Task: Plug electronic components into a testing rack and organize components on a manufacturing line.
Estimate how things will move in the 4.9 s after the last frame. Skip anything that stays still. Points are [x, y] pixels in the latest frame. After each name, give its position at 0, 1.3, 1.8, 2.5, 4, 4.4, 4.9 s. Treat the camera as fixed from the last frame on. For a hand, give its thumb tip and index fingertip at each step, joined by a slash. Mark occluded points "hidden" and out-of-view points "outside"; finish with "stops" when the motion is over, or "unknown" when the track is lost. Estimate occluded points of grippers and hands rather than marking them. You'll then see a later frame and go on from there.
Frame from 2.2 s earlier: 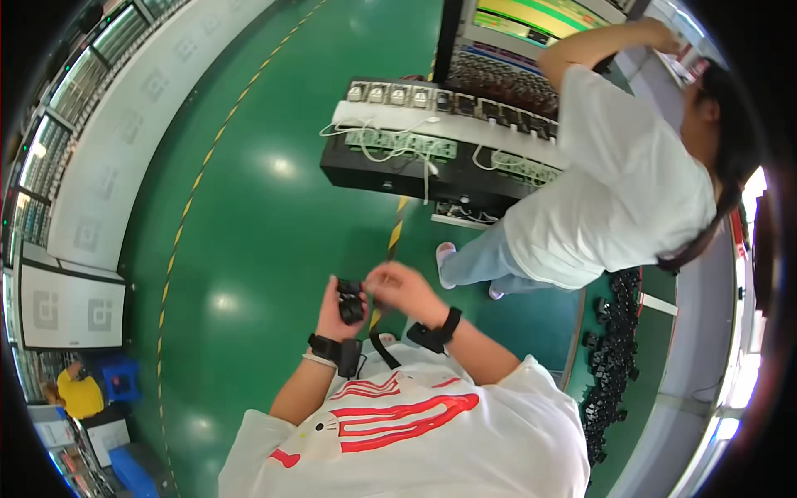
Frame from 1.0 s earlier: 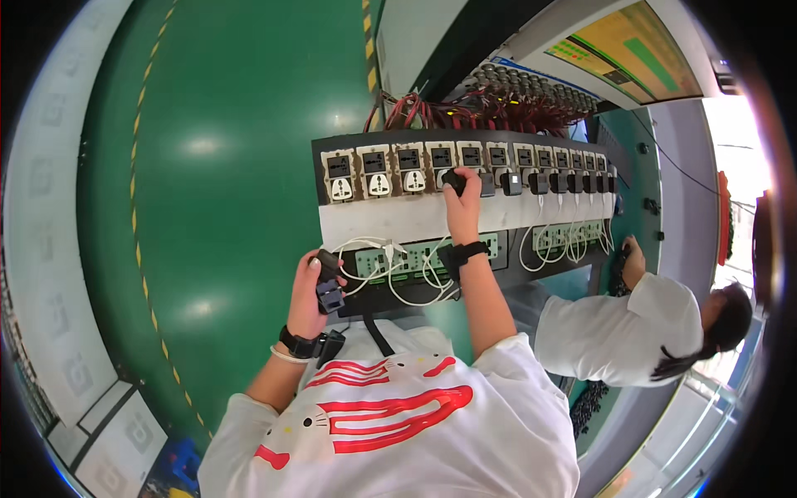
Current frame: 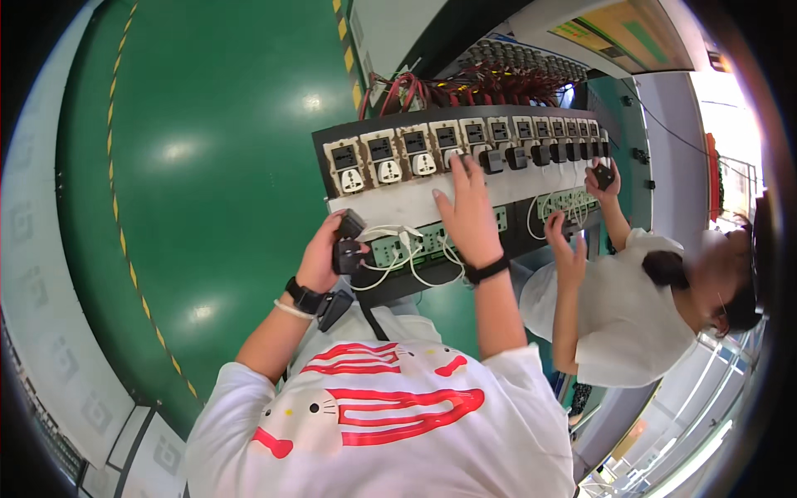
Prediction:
black power adapter: [347, 256] [354, 180] [358, 188] stops
black power adapter: [350, 225] [317, 229] [348, 226] [399, 174] [395, 182] stops
white USB cable: hidden hidden hidden [359, 266] [366, 263] [363, 267] [341, 255]
white USB cable: hidden hidden hidden hidden [391, 262] [391, 262] [366, 257]
left hand: [333, 217]/[350, 212] [305, 210]/[316, 213] [331, 210]/[348, 207] [355, 272]/[348, 276] [354, 187]/[368, 179] stops
right hand: [442, 193]/[457, 156] [352, 191]/[363, 166] [343, 252]/[344, 215] [396, 180]/[419, 169] [357, 219]/[354, 218] [359, 213]/[355, 212] [396, 227]/[410, 223]

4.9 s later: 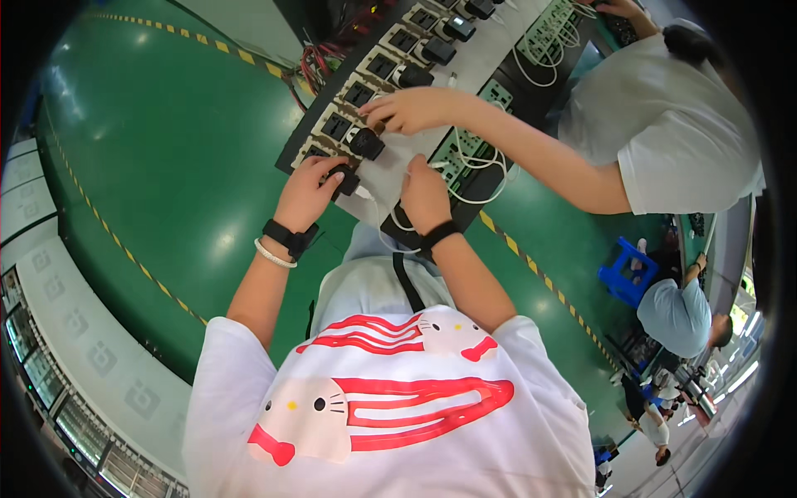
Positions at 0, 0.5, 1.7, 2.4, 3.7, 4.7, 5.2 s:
white USB cable: [402, 222] [427, 206] [400, 220] hidden hidden [430, 184] [430, 184]
white USB cable: [483, 200] [483, 200] [483, 200] [483, 179] hidden [444, 173] [444, 173]
left hand: [339, 176]/[343, 161] [367, 142]/[362, 124] [366, 148]/[364, 131] [392, 108]/[384, 95] [406, 85]/[397, 68] [406, 85]/[397, 69] [409, 96]/[425, 72]
right hand: [406, 177]/[414, 164] [424, 170]/[411, 170] [390, 162]/[392, 157] [410, 129]/[403, 133] [428, 100]/[424, 94] [523, 138]/[528, 131] [421, 101]/[425, 100]

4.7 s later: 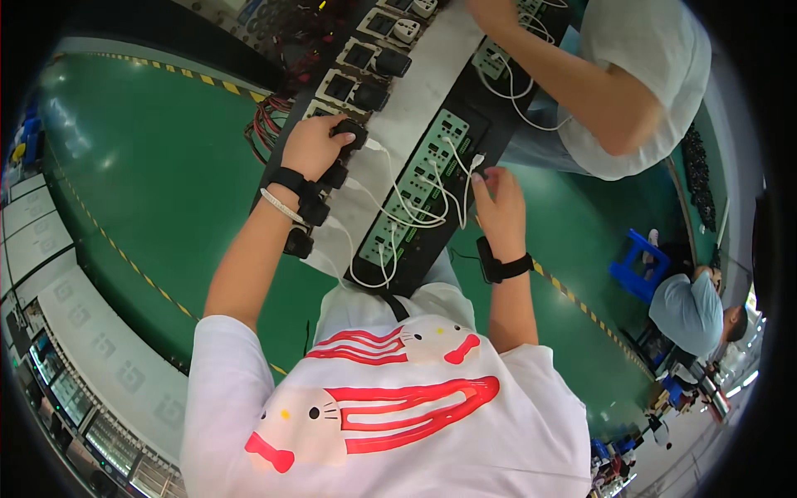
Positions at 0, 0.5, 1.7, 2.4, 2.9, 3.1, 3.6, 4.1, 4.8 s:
black power adapter: [350, 134] [359, 141] [348, 137] [347, 134] [342, 277] [353, 304] [377, 294] [369, 245] [266, 233]
white USB cable: [401, 199] [417, 198] [416, 190] [414, 181] [443, 222] [456, 229] [458, 220] [439, 208] [446, 173]
left hand: [351, 138]/[342, 118] [354, 150]/[368, 119] [336, 141]/[351, 113] [340, 139]/[358, 110] [368, 292]/[382, 215] [366, 312]/[371, 263] [371, 303]/[374, 275] [370, 253]/[371, 236] [286, 233]/[279, 201]
right hand: [478, 179]/[485, 168] [371, 148]/[377, 144] [357, 151]/[363, 129] [356, 145]/[357, 120] [376, 273]/[360, 240] [379, 298]/[380, 288] [392, 294]/[405, 288] [386, 249]/[397, 251] [427, 193]/[428, 187]

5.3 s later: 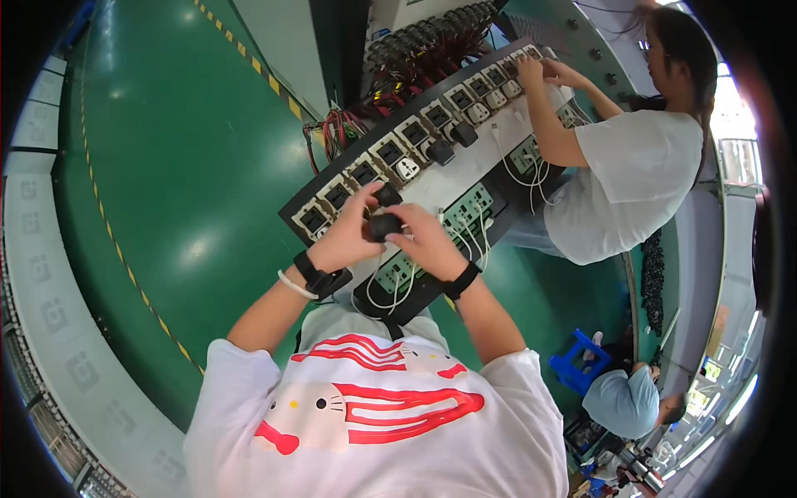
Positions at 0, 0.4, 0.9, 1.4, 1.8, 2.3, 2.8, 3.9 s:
black power adapter: [384, 227] [414, 172] [415, 172] [415, 172] [415, 172] [411, 173] [407, 173] [405, 175]
white USB cable: hidden hidden hidden hidden hidden [472, 261] [441, 237] [422, 225]
white USB cable: hidden hidden hidden [515, 238] [512, 241] [523, 256] [523, 256] [544, 237]
left hand: [380, 242]/[381, 194] [320, 221]/[317, 202] [378, 233]/[383, 221] [454, 248]/[451, 243] [474, 271]/[464, 265] [434, 207]/[439, 191] [405, 174]/[404, 160] [423, 154]/[413, 136]
right hand: [396, 235]/[395, 202] [412, 183]/[423, 162] [456, 246]/[457, 248] [527, 235]/[519, 238] [510, 248]/[502, 256] [487, 209]/[472, 207] [416, 192]/[416, 187] [586, 232]/[578, 217]

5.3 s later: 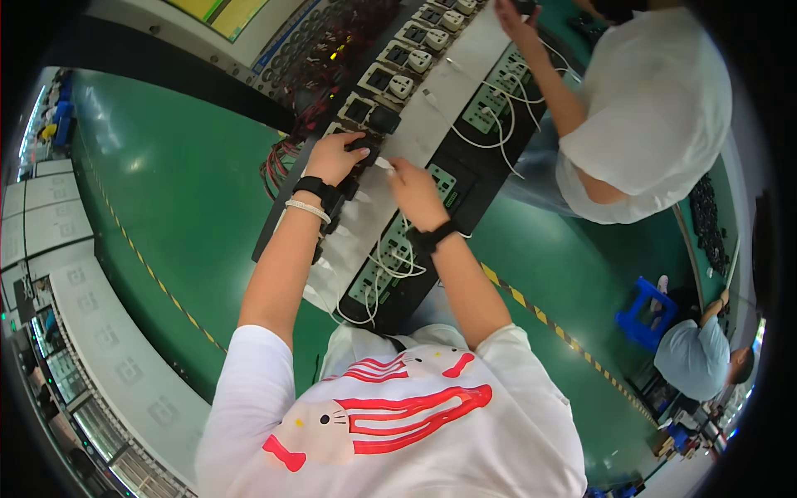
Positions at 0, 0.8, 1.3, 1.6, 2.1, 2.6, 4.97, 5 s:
white USB cable: [430, 224] [403, 216] [403, 216] [403, 216] [403, 216] hidden hidden hidden
white USB cable: [463, 235] [448, 255] [426, 220] [444, 208] [426, 213] [407, 222] hidden hidden
white USB cable: [473, 143] [473, 143] [473, 143] [473, 143] [473, 143] [473, 143] [518, 171] [528, 174]
left hand: [364, 152]/[359, 136] [383, 121]/[373, 105] [387, 126]/[382, 109] [387, 129]/[381, 112] [387, 127]/[381, 112] [389, 129]/[383, 114] [496, 247]/[489, 228] [487, 227]/[480, 208]
right hand: [400, 166]/[403, 168] [498, 256]/[484, 237] [403, 139]/[403, 156] [402, 140]/[408, 155] [410, 136]/[401, 146] [400, 141]/[403, 142] [546, 249]/[532, 220] [559, 253]/[542, 224]

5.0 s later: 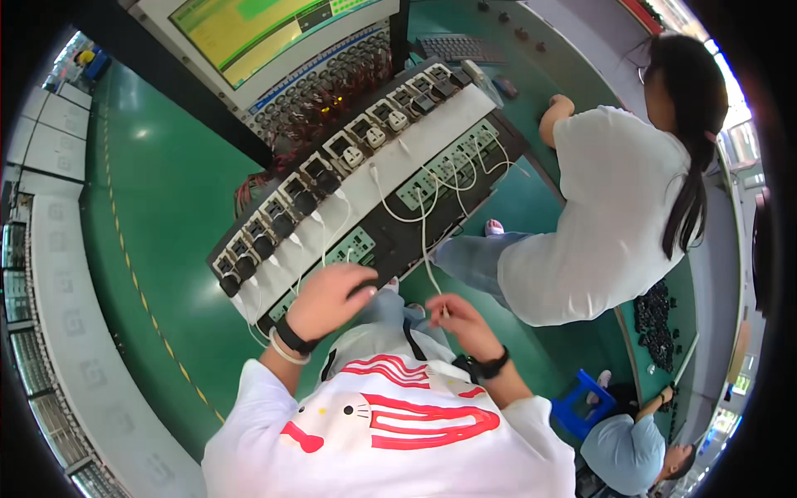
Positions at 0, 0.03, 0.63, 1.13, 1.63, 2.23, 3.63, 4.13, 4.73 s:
white USB cable: [425, 247] [427, 250] [388, 216] [398, 227] [396, 262] [451, 248] [414, 223] [401, 210] [390, 220]
left hand: [373, 300]/[375, 284] [368, 282]/[370, 267] [357, 158]/[355, 154] [331, 202]/[328, 194] [400, 229]/[406, 216] [444, 243]/[453, 227] [325, 190]/[322, 186] [366, 160]/[360, 149] [362, 163]/[357, 155]
right hand: [436, 318]/[429, 291] [442, 322]/[432, 295] [380, 169]/[369, 174] [378, 264]/[376, 258] [383, 278]/[381, 271] [437, 287]/[435, 278] [412, 243]/[418, 242] [377, 185]/[373, 192] [376, 183]/[368, 188]

